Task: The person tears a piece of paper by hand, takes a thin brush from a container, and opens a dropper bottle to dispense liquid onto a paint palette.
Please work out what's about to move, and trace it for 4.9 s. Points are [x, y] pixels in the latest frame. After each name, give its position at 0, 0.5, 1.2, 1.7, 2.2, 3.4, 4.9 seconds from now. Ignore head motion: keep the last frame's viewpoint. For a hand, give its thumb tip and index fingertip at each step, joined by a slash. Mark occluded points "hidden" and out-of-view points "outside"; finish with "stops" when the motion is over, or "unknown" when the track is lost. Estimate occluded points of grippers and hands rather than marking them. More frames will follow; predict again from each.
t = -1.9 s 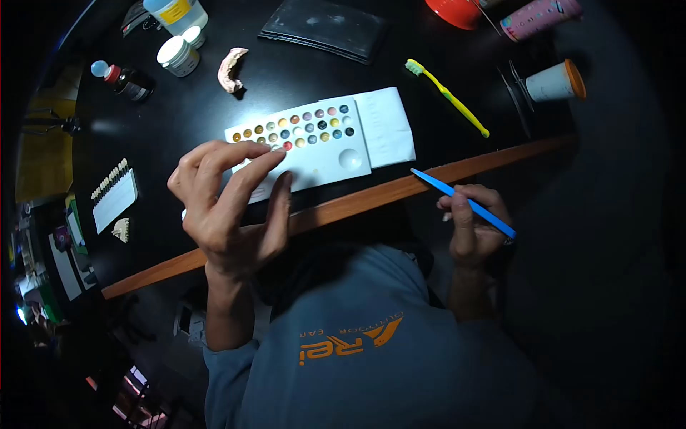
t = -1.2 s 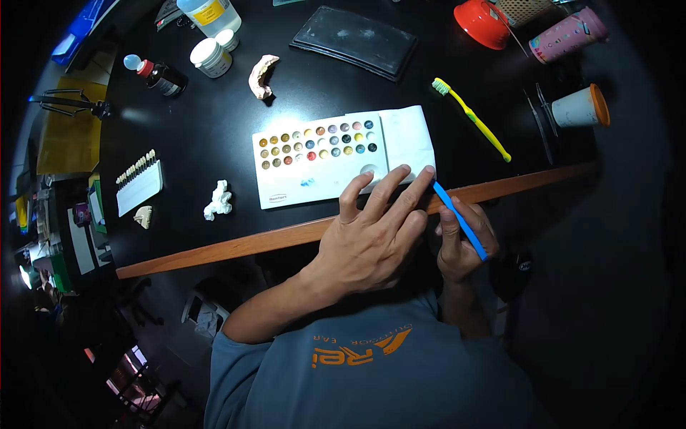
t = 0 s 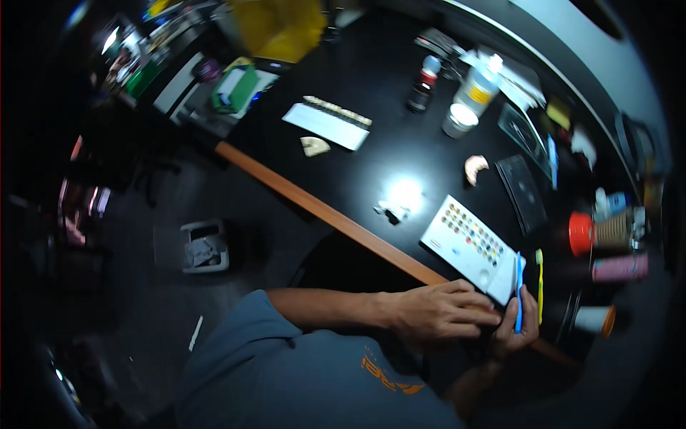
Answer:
blue-handled tool: [520, 292] [505, 276] stops
grey drawer of small jars: hidden [196, 125] [216, 131] [206, 144] [204, 157] [195, 150] [205, 141]
left hand: [450, 342]/[470, 334] [230, 164]/[232, 160] [269, 158]/[259, 157] [248, 176]/[230, 179] [233, 202]/[221, 206] [239, 174]/[234, 169] [213, 190]/[205, 186]
right hand: [518, 302]/[524, 287] [516, 288]/[520, 280] [525, 293]/[524, 296] [519, 286]/[516, 290] [519, 285]/[519, 290] [531, 291]/[530, 290] [527, 291]/[523, 291]

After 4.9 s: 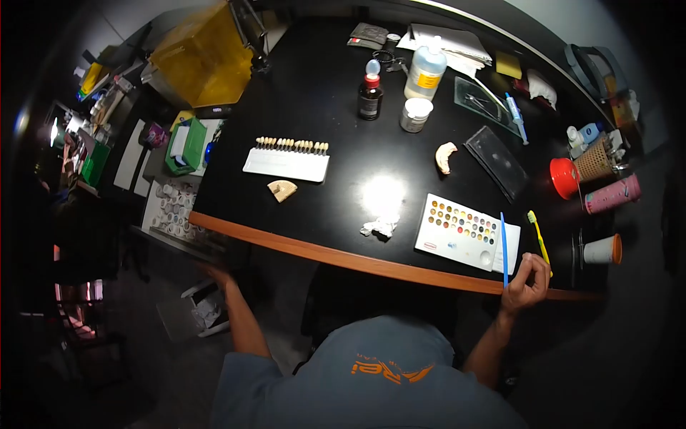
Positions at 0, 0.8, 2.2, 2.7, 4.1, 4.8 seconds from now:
grey drawer of small jars: [175, 212] [166, 194] stops
left hand: [199, 254]/[190, 252] [275, 255]/[271, 252] [381, 284]/[381, 270] [380, 285]/[380, 269] [237, 246]/[223, 221] [244, 239]/[236, 215]
right hand: [529, 256]/[526, 257] [534, 260]/[532, 260] [533, 270]/[528, 270] [531, 268]/[528, 270] [553, 268]/[547, 263] [534, 253]/[531, 250]

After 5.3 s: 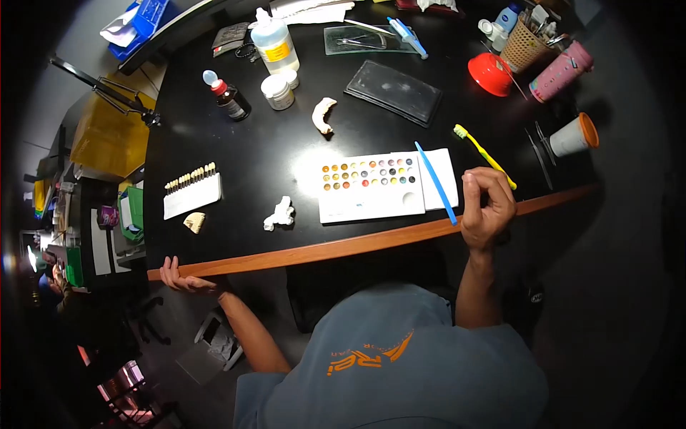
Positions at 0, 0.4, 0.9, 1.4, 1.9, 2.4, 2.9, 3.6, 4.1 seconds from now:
left hand: [186, 280]/[174, 257] [186, 279]/[174, 257] [183, 275]/[167, 261] [186, 274]/[168, 261] [186, 277]/[171, 263] [187, 277]/[173, 262] [190, 278]/[175, 260] [198, 267]/[191, 260] [294, 224]/[268, 188]
right hand: [470, 177]/[469, 179] [464, 178]/[464, 181] [561, 115]/[559, 109] [547, 22]/[543, 17] [531, 19]/[530, 9] [539, 11]/outside [555, 13]/[551, 4] [488, 171]/[481, 157] [543, 150]/[542, 136]

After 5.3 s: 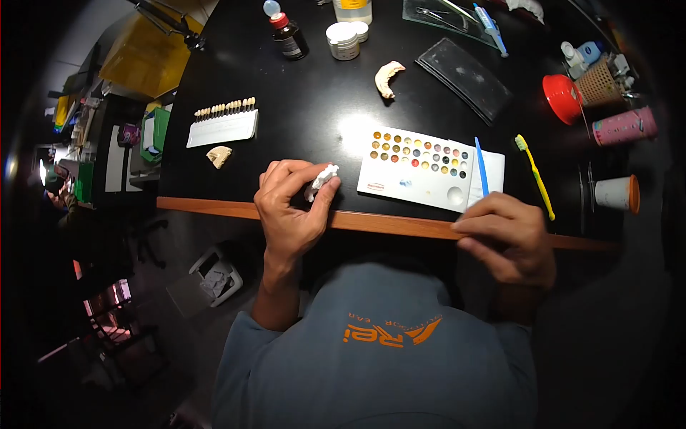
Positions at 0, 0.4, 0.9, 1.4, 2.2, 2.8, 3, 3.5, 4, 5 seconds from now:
crumpled white tissue: [323, 180] [382, 236] [432, 238] [449, 247] [500, 185] [462, 241] [461, 247] [461, 246] [434, 257] [429, 274]
left hand: [334, 180]/[330, 172] [379, 234]/[379, 231] [408, 239]/[407, 221] [429, 244]/[436, 238] [367, 187]/[367, 181] [450, 244]/[460, 231] [446, 251]/[458, 243] [448, 251]/[452, 246] [437, 272]/[442, 249] [423, 292]/[424, 277]
right hand: [464, 242]/[461, 227] [411, 262]/[405, 231] [438, 246]/[441, 231] [444, 251]/[448, 240] [488, 182]/[491, 169] [452, 246]/[478, 203] [454, 254]/[475, 223] [457, 263]/[470, 256] [434, 272]/[438, 254] [425, 295]/[416, 268]

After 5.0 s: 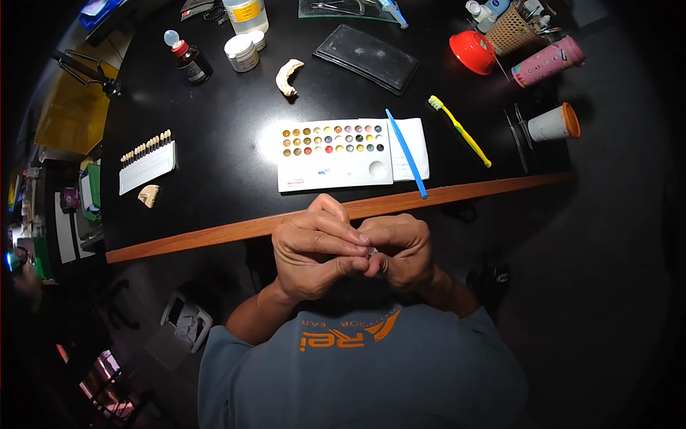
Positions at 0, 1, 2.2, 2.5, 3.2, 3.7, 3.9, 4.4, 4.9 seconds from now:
crumpled white tissue: [371, 252] [407, 185] [257, 106] stops
left hand: [367, 270]/[362, 254] [315, 211]/[312, 198] [275, 204]/[271, 193] [279, 208]/[276, 206] [281, 168]/[281, 192] [272, 184]/[273, 193] [274, 184]/[277, 189] [279, 187]/[280, 198] [290, 183]/[278, 172]
right hand: [368, 272]/[352, 249] [398, 190]/[393, 178] [297, 97]/[297, 67] [471, 14]/[472, 6] outside unknown

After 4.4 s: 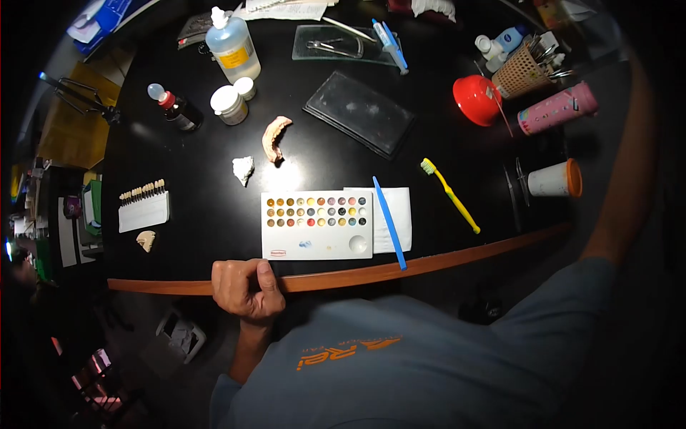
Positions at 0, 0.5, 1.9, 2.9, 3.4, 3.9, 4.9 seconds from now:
white tissue sheet: hidden [436, 210] [268, 197] [188, 210] [228, 188] [209, 217] [235, 267]
left hand: [262, 260]/[263, 268] [267, 273]/[256, 264] [269, 156]/[259, 107] [234, 117]/[236, 101] [247, 136]/[252, 115] [206, 136]/[244, 126] [288, 169]/[289, 127]

